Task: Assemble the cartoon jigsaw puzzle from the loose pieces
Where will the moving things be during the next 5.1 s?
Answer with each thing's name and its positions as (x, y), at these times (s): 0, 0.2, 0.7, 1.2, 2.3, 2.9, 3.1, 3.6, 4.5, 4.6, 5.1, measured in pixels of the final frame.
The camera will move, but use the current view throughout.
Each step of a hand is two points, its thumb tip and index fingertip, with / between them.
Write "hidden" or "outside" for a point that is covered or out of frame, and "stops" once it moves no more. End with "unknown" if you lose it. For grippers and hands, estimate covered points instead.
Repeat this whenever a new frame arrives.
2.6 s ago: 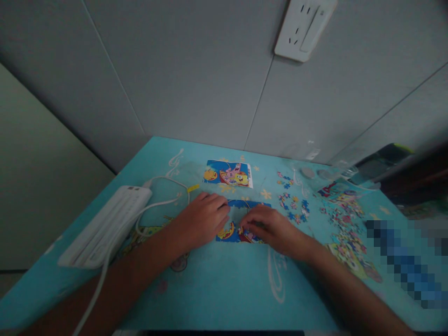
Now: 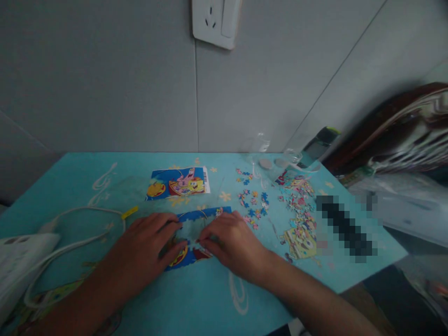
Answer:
yellow puzzle piece: hidden hidden (256, 193) (256, 193) (254, 200) (225, 215) (193, 234) (180, 226) (181, 238) (178, 241) (177, 241)
left hand: (184, 242)/(183, 229) (183, 244)/(182, 229) (179, 247)/(181, 230) (176, 246)/(180, 229) (166, 236)/(184, 226) (161, 231)/(184, 219) (164, 231)/(184, 221) (179, 234)/(183, 224) (166, 226)/(179, 224) (166, 227)/(179, 224) (169, 231)/(178, 227)
right hand: (208, 239)/(206, 240) (253, 198)/(250, 196) (277, 193)/(275, 192) (267, 200)/(263, 198) (258, 197)/(258, 194) (229, 217)/(223, 210) (202, 234)/(193, 227) (184, 226)/(179, 224) (187, 234)/(182, 238) (185, 238)/(179, 242) (183, 236)/(171, 241)

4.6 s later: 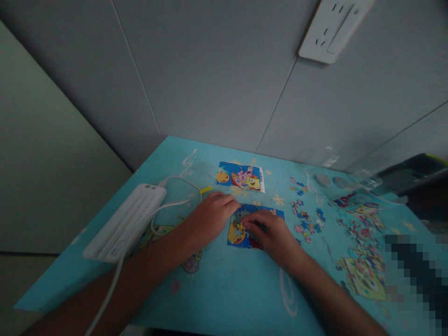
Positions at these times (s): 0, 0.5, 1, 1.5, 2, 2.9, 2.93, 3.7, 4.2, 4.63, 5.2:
yellow puzzle piece: (240, 225) (242, 225) (264, 217) (256, 226) (246, 218) (237, 208) (237, 208) (241, 211) (253, 231) hidden hidden
left hand: (231, 210)/(239, 211) (233, 214)/(239, 214) (234, 213)/(239, 213) (244, 223)/(249, 215) (245, 217)/(242, 217) (238, 206)/(230, 206) (239, 207)/(230, 207) (241, 207)/(239, 208) (250, 232)/(248, 231) (245, 235)/(245, 232) (237, 215)/(244, 212)
right hand: (246, 224)/(240, 226) (247, 222)/(237, 223) (269, 214)/(262, 209) (261, 223)/(255, 213) (286, 208)/(279, 204) (303, 200)/(295, 198) (303, 200)/(295, 198) (287, 208)/(280, 206) (256, 238)/(249, 232) (253, 239)/(248, 237) (292, 181)/(290, 181)

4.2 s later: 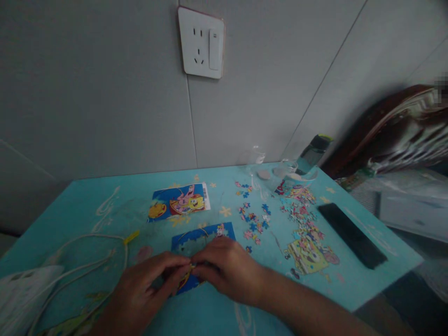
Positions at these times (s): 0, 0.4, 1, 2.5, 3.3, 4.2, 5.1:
yellow puzzle piece: (192, 267) hidden hidden hidden hidden hidden (211, 306)
pink and blue puzzle piece: hidden hidden hidden hidden hidden (239, 227) (218, 256)
left hand: (188, 270)/(189, 268) (189, 273)/(191, 267) (171, 255)/(182, 245) (178, 265)/(187, 253) (175, 271)/(183, 257) (199, 297)/(208, 295) (219, 276)/(218, 251)
right hand: (192, 277)/(188, 269) (194, 277)/(191, 274) (237, 185)/(237, 185) (251, 222)/(247, 222) (257, 221)/(253, 220) (244, 229)/(242, 229) (221, 264)/(217, 251)

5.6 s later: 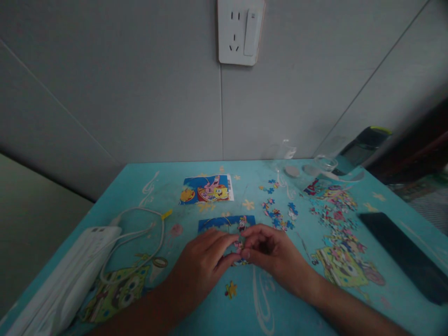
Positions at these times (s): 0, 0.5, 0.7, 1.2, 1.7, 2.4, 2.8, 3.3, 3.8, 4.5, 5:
pink and blue puzzle piece: (241, 244) (236, 228) (237, 230) (236, 227) (237, 228) (237, 228) (244, 239) hidden hidden hidden hidden
left hand: (238, 257)/(239, 240) (234, 231)/(238, 222) (235, 232)/(240, 224) (233, 232)/(239, 219) (235, 233)/(238, 224) (237, 233)/(236, 228) (236, 242)/(242, 235) (247, 269)/(255, 236) (248, 266)/(256, 238) (246, 261)/(256, 236) (245, 260)/(256, 236)
right hand: (243, 253)/(241, 240) (280, 218)/(274, 213) (277, 222)/(270, 217) (277, 223)/(270, 220) (276, 222)/(270, 218) (274, 224)/(267, 219) (252, 247)/(242, 235) (283, 208)/(277, 201) (286, 205)/(282, 198) (294, 211)/(292, 205) (293, 210)/(289, 208)

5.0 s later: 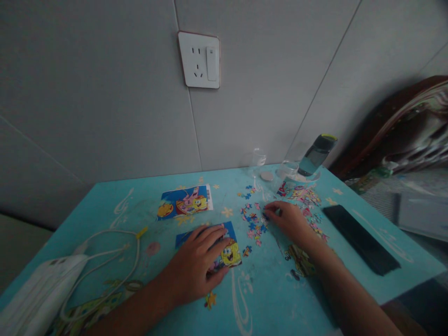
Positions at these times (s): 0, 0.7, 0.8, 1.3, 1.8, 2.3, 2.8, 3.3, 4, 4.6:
pink patterned puzzle piece: hidden hidden hidden hidden (242, 214) (233, 224) (232, 226) (212, 236) (217, 242) (212, 233)
left hand: (224, 267)/(233, 242) (226, 269)/(231, 243) (226, 269)/(232, 242) (215, 267)/(229, 246) (213, 261)/(219, 250) (219, 255)/(226, 238) (225, 225)/(223, 234) (212, 241)/(215, 232) (216, 245)/(219, 243) (208, 240)/(216, 233)
right hand: (267, 212)/(264, 210) (258, 208)/(259, 204) (258, 208)/(259, 204) (260, 202)/(259, 196) (247, 218)/(242, 214) (239, 225)/(234, 223) (238, 224)/(234, 224) (217, 237)/(214, 239) (239, 225)/(234, 226) (235, 230)/(232, 230)

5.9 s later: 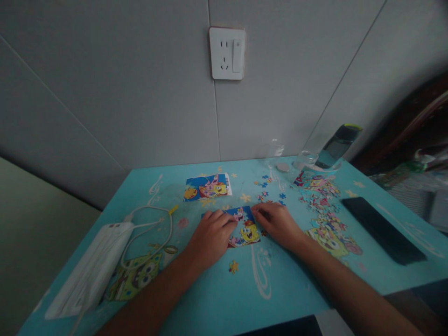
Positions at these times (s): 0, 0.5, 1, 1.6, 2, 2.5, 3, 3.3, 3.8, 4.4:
left hand: (232, 232)/(239, 226) (232, 231)/(239, 225) (231, 231)/(238, 225) (232, 227)/(240, 221) (238, 223)/(237, 222) (230, 218)/(232, 219) (227, 218)/(230, 218) (236, 228)/(238, 228) (243, 237)/(239, 229) (230, 223)/(230, 213)
right hand: (255, 212)/(251, 215) (254, 213)/(251, 216) (254, 214)/(251, 217) (252, 217)/(248, 217) (248, 224)/(238, 219) (249, 224)/(238, 218) (251, 222)/(240, 216) (246, 229)/(241, 226) (248, 233)/(239, 232) (246, 242)/(241, 239)

